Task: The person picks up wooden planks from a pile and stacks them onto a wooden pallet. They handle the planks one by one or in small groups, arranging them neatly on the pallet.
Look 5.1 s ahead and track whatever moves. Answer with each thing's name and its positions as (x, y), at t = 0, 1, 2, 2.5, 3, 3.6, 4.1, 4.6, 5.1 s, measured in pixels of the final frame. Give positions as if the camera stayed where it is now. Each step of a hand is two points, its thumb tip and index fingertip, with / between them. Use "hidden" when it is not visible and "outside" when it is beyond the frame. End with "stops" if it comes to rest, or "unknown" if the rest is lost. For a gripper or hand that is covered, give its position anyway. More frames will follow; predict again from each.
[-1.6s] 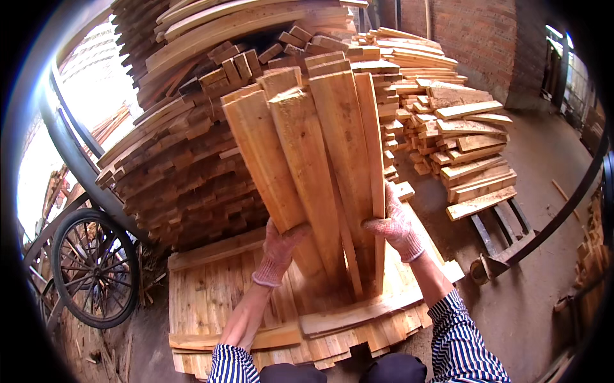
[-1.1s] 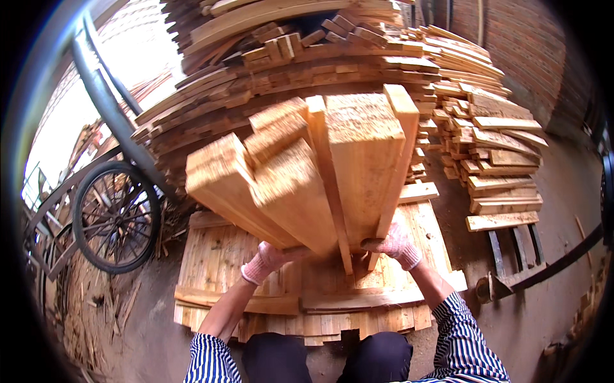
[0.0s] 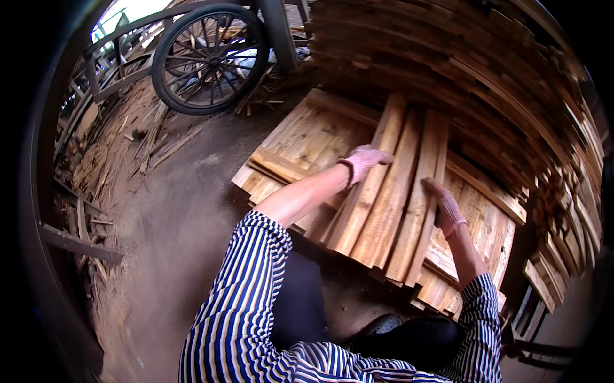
large bundle of wooden planks: (395, 191) (415, 199) (409, 187) (392, 177) (373, 154) stops
wooden plank: hidden (279, 132) (274, 120) (268, 118) (277, 121) (275, 121) stops
wooden plank: hidden hidden hidden hidden (357, 146) (357, 146) (357, 146) (348, 178) (360, 190)
left hand: (392, 157)/(391, 159) (301, 137)/(292, 127) (299, 113)/(300, 108) (295, 113)/(297, 108) (298, 114)/(298, 109) (303, 115)/(303, 110) (295, 113)/(298, 108) stops
right hand: (429, 181)/(423, 181) (438, 186)/(460, 192) (299, 121)/(319, 119) (388, 154)/(398, 152) (304, 116)/(315, 120) (303, 119)/(322, 124) (327, 124)/(346, 116) (360, 170)/(375, 154) (422, 170)/(440, 164)

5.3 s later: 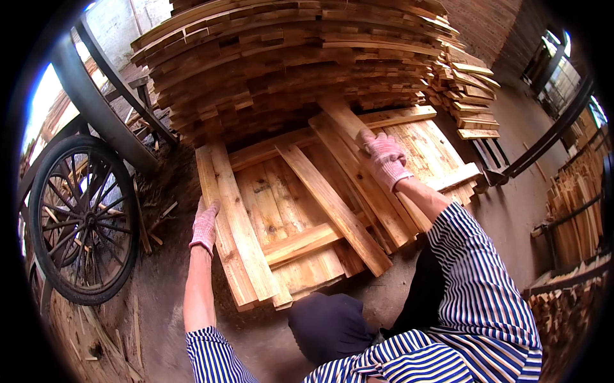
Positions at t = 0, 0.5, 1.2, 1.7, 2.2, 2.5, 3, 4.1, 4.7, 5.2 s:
large bundle of wooden planks: (366, 177) (366, 177) (382, 175) (365, 179) (374, 189) (376, 185) (356, 186) (275, 215) (277, 214) (281, 166)
wooden plank: (334, 208) (322, 205) (262, 216) stops
wooden plank: hidden hidden (394, 164) (407, 167) (417, 165) (417, 165) (417, 165) (417, 165) (417, 165) (406, 165)
left hand: (217, 199)/(208, 193) (218, 199)/(210, 193) (254, 189)/(231, 163) (354, 158)/(345, 166) (343, 159)/(346, 163) (353, 154)/(340, 161) (327, 157)/(314, 169) (217, 209)/(213, 212) (217, 213)/(212, 212) (319, 300)/(300, 252)
right hand: (363, 155)/(364, 138) (303, 198)/(306, 172) (377, 154)/(389, 151) (400, 156)/(407, 150) (384, 168)/(389, 143) (416, 163)/(415, 148) (356, 166)/(359, 169) (296, 206)/(289, 198) (291, 200)/(283, 187) (382, 153)/(386, 131)

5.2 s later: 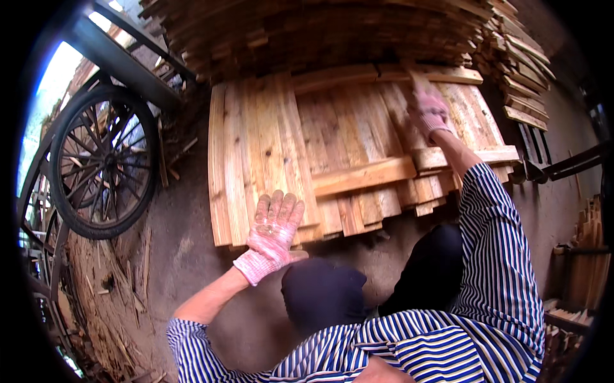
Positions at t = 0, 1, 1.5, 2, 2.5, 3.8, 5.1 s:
wooden plank: (432, 124) (326, 155) hidden hidden hidden hidden hidden
small bundle of wooden planks: (526, 117) (526, 117) (526, 117) (531, 119) (529, 118) (518, 114) (527, 44)
left hand: (307, 254)/(295, 199) (298, 219)/(303, 189) (354, 179)/(357, 140) (384, 174)/(374, 145) (393, 155)/(387, 129) (456, 119)/(448, 106) (531, 67)/(521, 55)
right hand: (410, 107)/(416, 84) (377, 113)/(394, 97) (518, 123)/(523, 134) (512, 99)/(525, 117) (520, 106)/(529, 127) (506, 108)/(496, 105) (508, 100)/(504, 72)

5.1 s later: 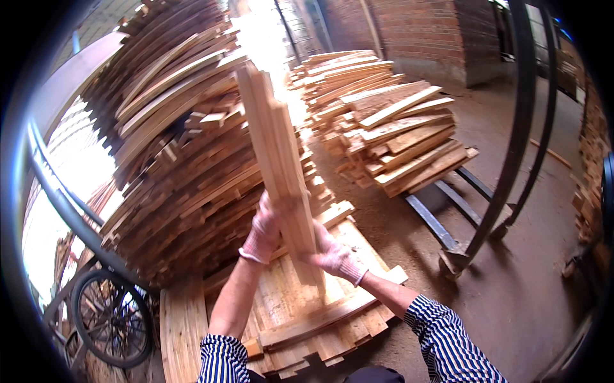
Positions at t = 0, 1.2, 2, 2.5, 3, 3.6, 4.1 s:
small bundle of wooden planks: (281, 172) (188, 348) (187, 348) (189, 348) (200, 344) (204, 339) (204, 329)
left hand: (293, 200)/(296, 186) (161, 330)/(181, 331) (159, 334)/(179, 332) (160, 334)/(181, 334) (161, 330)/(184, 332) (188, 315)/(191, 305) (205, 324)/(200, 312)
right hand: (298, 258)/(304, 216) (199, 340)/(199, 317) (197, 343)/(204, 320) (206, 335)/(205, 321) (225, 323)/(230, 302) (198, 340)/(205, 316) (209, 331)/(212, 315)

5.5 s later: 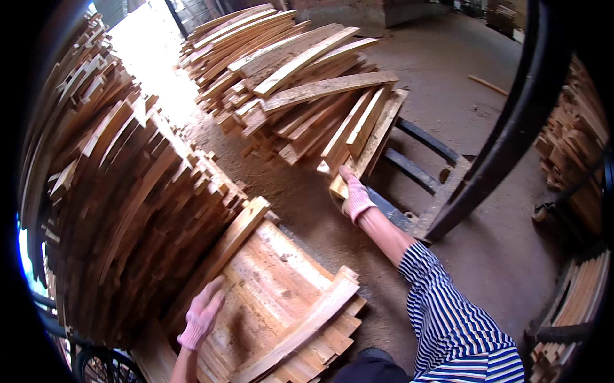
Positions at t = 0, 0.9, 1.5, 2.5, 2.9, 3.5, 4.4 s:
bundle of wooden planks: (366, 134) (415, 201) outside (124, 292) (169, 375) (203, 382) outside
left hand: (222, 296)/(221, 282) (396, 187)/(392, 198) (229, 361)/(238, 334) (184, 299)/(159, 275) (148, 325)/(154, 315) (153, 365)/(162, 356) (151, 370)/(162, 365)
right hand: (341, 166)/(336, 168) (403, 219)/(390, 216) (271, 359)/(250, 352) (196, 322)/(181, 259) (171, 325)/(173, 315) (250, 313)/(248, 287) (173, 379)/(177, 358)

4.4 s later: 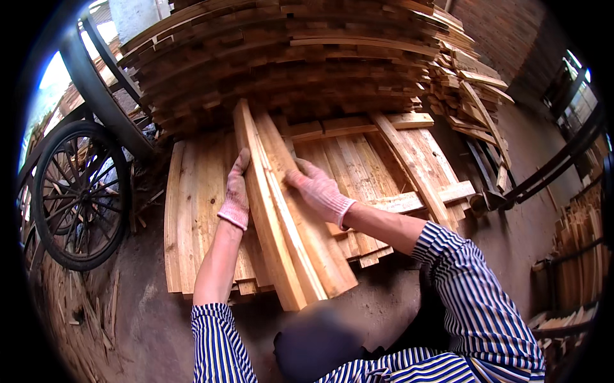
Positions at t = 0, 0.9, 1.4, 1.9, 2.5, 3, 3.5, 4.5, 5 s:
bundle of wooden planks: (288, 206) (300, 203) (279, 212) (361, 186) (383, 123) stops
bundle of wooden planks: (475, 129) (475, 129) (475, 129) (475, 129) (475, 129) (475, 129) (474, 133) (474, 140) (478, 145)
left hand: (244, 153)/(263, 158) (248, 154)/(266, 160) (241, 161)/(263, 169) (328, 132)/(327, 146) (294, 170)/(287, 152) (279, 173)/(273, 156) (287, 166)/(281, 149) (458, 118)/(450, 113) (466, 150)/(457, 145)
right hand: (286, 173)/(293, 163) (306, 187)/(316, 163) (379, 158)/(386, 147) (339, 167)/(350, 138) (325, 166)/(327, 156) (468, 144)/(474, 143) (497, 139)/(493, 138) (478, 138)/(471, 136) (490, 150)/(479, 142)

